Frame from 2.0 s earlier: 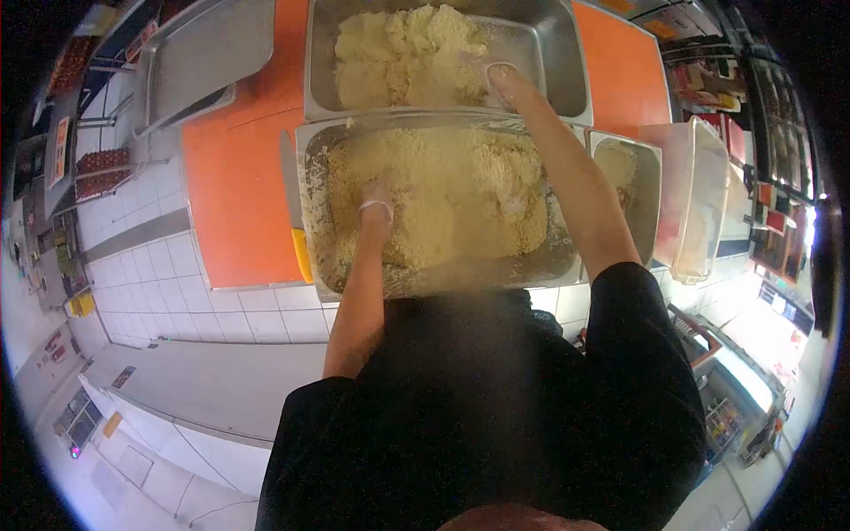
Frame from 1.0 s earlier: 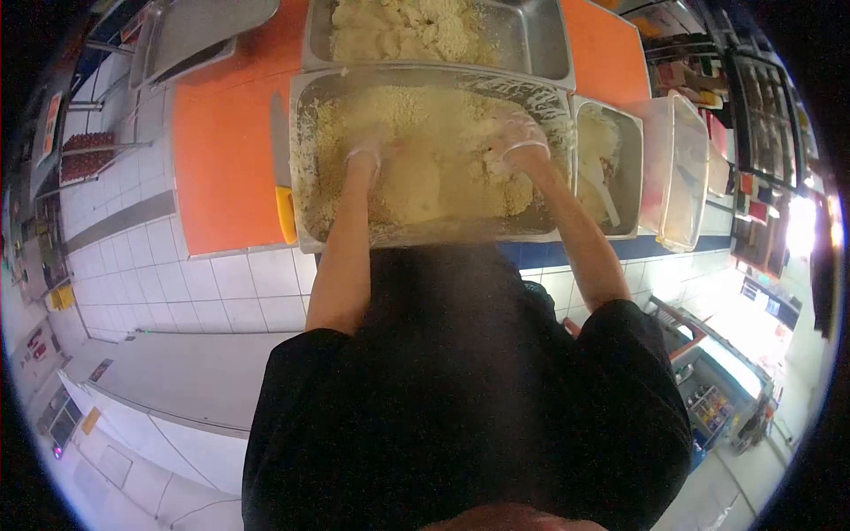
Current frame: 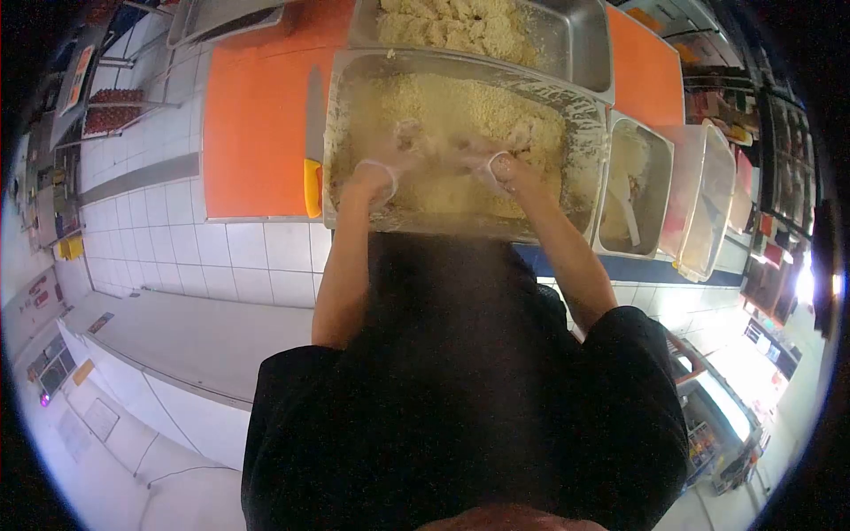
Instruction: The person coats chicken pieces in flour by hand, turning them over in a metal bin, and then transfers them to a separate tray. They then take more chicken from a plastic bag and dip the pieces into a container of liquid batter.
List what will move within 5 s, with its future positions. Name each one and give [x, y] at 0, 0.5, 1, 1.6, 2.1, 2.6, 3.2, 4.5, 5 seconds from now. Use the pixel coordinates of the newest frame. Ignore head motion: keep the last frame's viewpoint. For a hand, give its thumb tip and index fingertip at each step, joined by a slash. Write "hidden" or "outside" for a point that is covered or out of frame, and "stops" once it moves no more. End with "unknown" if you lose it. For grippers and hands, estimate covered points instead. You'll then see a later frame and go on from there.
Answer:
flour-coated chicken piece: [436, 141] [435, 134] [426, 126] [436, 138] [422, 138] [420, 140] [432, 139] [431, 132] [427, 126]
left hand: [430, 153]/[409, 125] [409, 153]/[389, 149] [415, 144]/[400, 125] [422, 150]/[426, 130] [405, 122]/[393, 124] [420, 190]/[414, 188] [428, 155]/[420, 138] [400, 144]/[389, 137] [414, 139]/[394, 122]
right hand: [448, 149]/[445, 140] [459, 173]/[466, 156] [440, 139]/[445, 121] [436, 131]/[438, 132] [436, 130]/[433, 118] [433, 181]/[432, 174] [432, 132]/[429, 126] [465, 148]/[470, 140] [438, 127]/[433, 102]

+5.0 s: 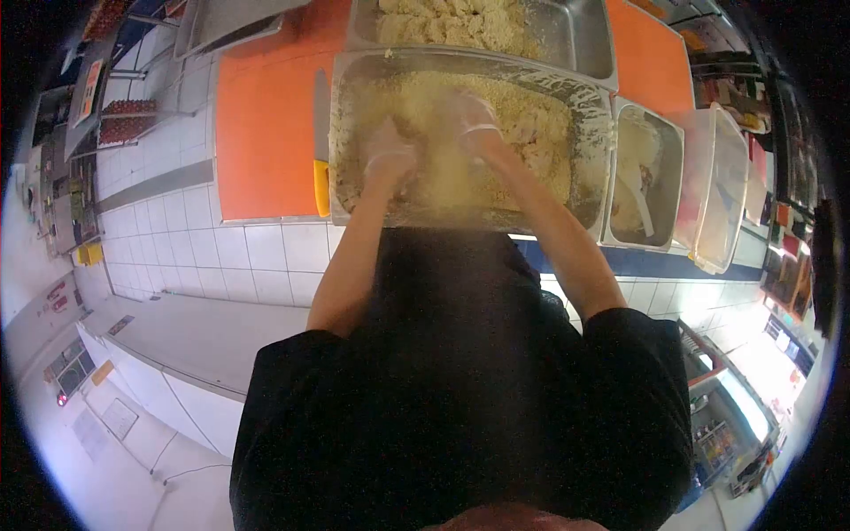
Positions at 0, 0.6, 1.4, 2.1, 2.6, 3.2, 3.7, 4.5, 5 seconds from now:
flour-coated chicken piece: [430, 122] [435, 129] [438, 131] [468, 142] [520, 5] outside outside stops
flour-coated chicken piece: [526, 127] [526, 127] [526, 127] [526, 127] [526, 127] [526, 127] [526, 127] [531, 146] [465, 120]
left hand: [418, 135]/[398, 120] [430, 114]/[424, 130] [432, 110]/[425, 122] [418, 122]/[405, 106] [431, 134]/[413, 112] [426, 143]/[419, 112] [445, 163]/[438, 161] [463, 158]/[451, 156] [449, 138]/[447, 123]
right hand: [440, 122]/[434, 98] [437, 125]/[439, 120] [436, 126]/[439, 114] [488, 133]/[479, 127] outside outside [504, 167]/[508, 165] [512, 131]/[513, 124] [479, 125]/[478, 106]

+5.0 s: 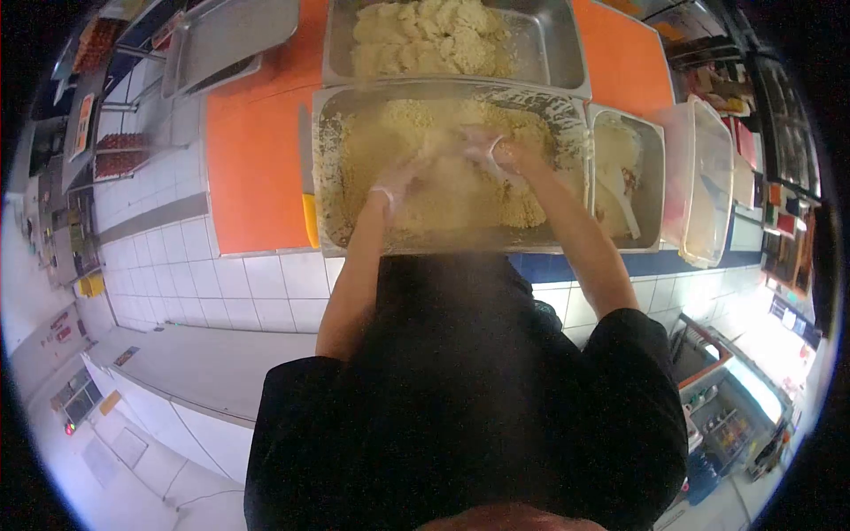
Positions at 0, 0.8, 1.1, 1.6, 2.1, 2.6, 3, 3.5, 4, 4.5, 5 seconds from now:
flour-coated chicken piece: [441, 146] [421, 152] [412, 145] [419, 153] [429, 156] [434, 149] [426, 156] [426, 156] [430, 157] [436, 154] [469, 142]
left hand: [426, 165]/[425, 150] [423, 221]/[419, 220] [383, 155]/[373, 150] [415, 152]/[414, 164] [420, 145]/[413, 157] [424, 132]/[413, 131] [389, 185]/[381, 182] [411, 183]/[409, 189] [427, 182]/[416, 173] [428, 145]/[419, 157] [411, 160]/[409, 149]
right hand: [453, 151]/[452, 131] [430, 195]/[423, 181] [414, 156]/[416, 142] [421, 176]/[421, 161] [425, 152]/[432, 149] [435, 148]/[429, 145] [464, 168]/[471, 166] [439, 182]/[436, 174] [432, 175]/[434, 163] [433, 155]/[437, 135] [481, 131]/[475, 128]

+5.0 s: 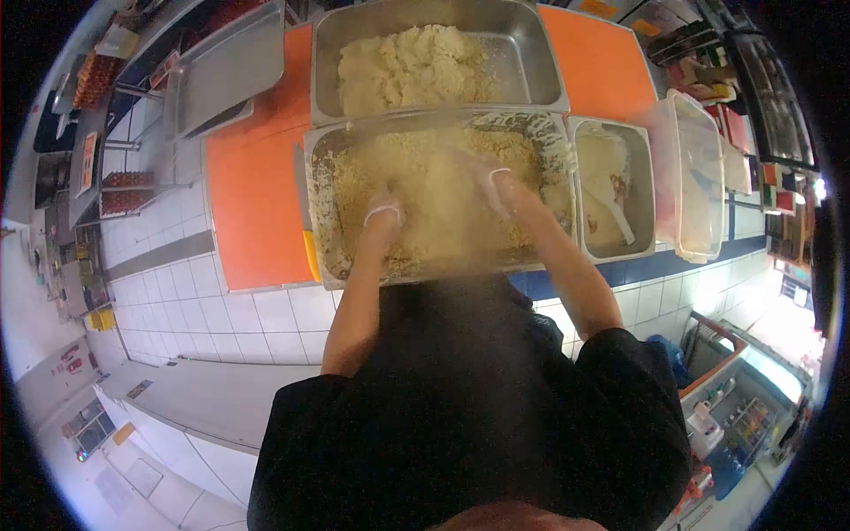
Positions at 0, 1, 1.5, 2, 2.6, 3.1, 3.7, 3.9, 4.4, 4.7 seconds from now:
flour-coated chicken piece: [452, 170] [475, 79] stops
flour-coated chicken piece: [508, 197] [508, 197] [520, 207] [445, 195] [426, 201] [410, 189] [410, 189] [404, 179] [410, 184] [412, 190]
left hand: [403, 192]/[400, 181] [404, 203]/[399, 191] [438, 216]/[433, 210] [435, 207]/[429, 180] [413, 195]/[404, 190] [377, 188]/[369, 173] [416, 242]/[413, 239] [394, 213]/[390, 209] [413, 194]/[406, 198] [403, 175]/[404, 195]
right hand: [461, 159]/[457, 156] [488, 60]/[489, 60] [518, 207]/[512, 193] [464, 202]/[458, 195] [434, 206]/[429, 190] [451, 174]/[445, 143] [433, 223]/[435, 224] [420, 200]/[417, 187] [413, 184]/[414, 181] [418, 194]/[413, 179]

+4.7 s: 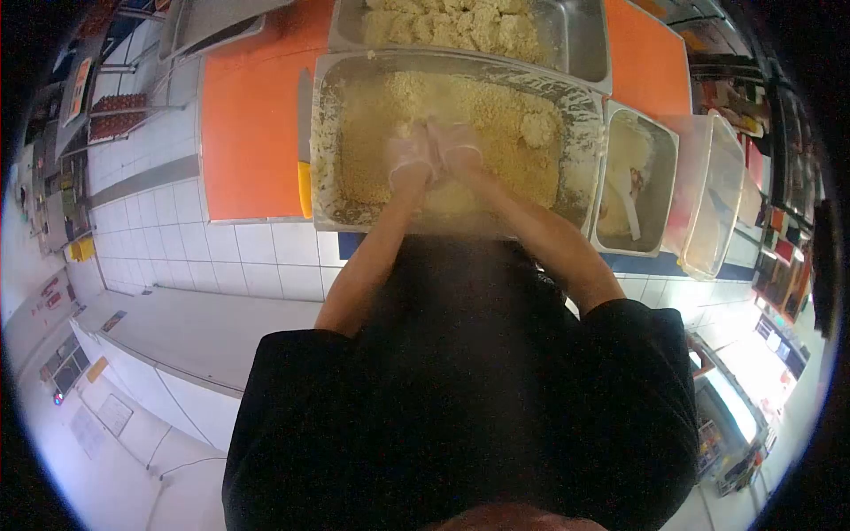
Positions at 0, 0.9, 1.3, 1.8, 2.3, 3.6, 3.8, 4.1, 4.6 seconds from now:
flour-coated chicken piece: [428, 135] [424, 122] [414, 119] [422, 129] [430, 133] [504, 76] [540, 9] outside [530, 9]
left hand: [423, 118]/[419, 139] [400, 167]/[396, 158] [395, 140]/[389, 132] [424, 128]/[415, 138] [422, 116]/[413, 138] [402, 143]/[412, 123] [399, 152]/[412, 128] [401, 147]/[405, 122] [412, 164]/[404, 128]
right hand: [433, 140]/[430, 124] [464, 161]/[462, 152] [433, 129]/[428, 112] [424, 128]/[432, 119] [436, 125]/[440, 132] [524, 82]/[522, 59] [548, 16]/[546, 2] outside [577, 8]/outside

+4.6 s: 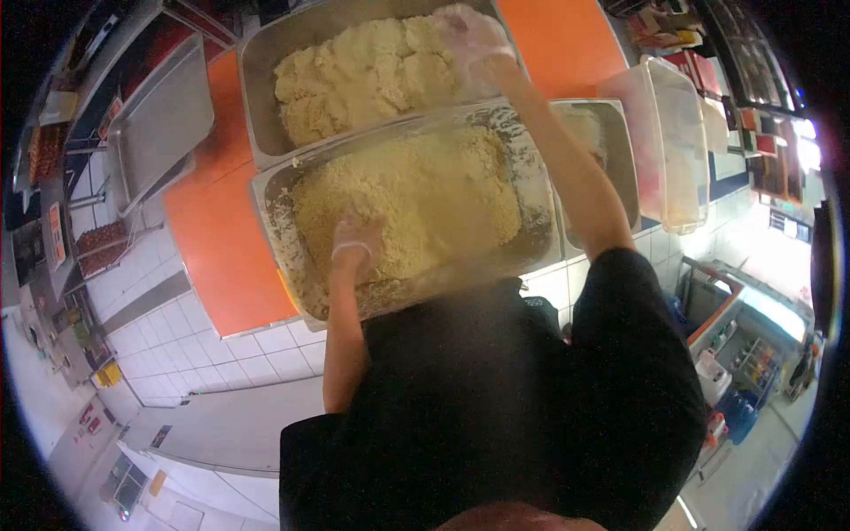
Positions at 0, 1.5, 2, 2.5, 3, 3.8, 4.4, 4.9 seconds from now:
flour-coated chicken piece: [486, 157] [384, 201] [388, 200] [388, 214] [392, 190] [380, 209] [383, 202] [384, 203]
left hand: [376, 238]/[357, 206] [365, 227]/[345, 212] [388, 269]/[381, 262] [395, 258]/[393, 241] [384, 207]/[368, 193] [375, 230]/[367, 222] [371, 190]/[374, 210] [351, 196]/[337, 198]
right hand: [459, 31]/[447, 16] [398, 209]/[400, 182] [433, 246]/[431, 234] [410, 238]/[406, 222] [399, 188]/[393, 166] [378, 222]/[372, 198] [386, 212]/[382, 192] [399, 198]/[403, 189]

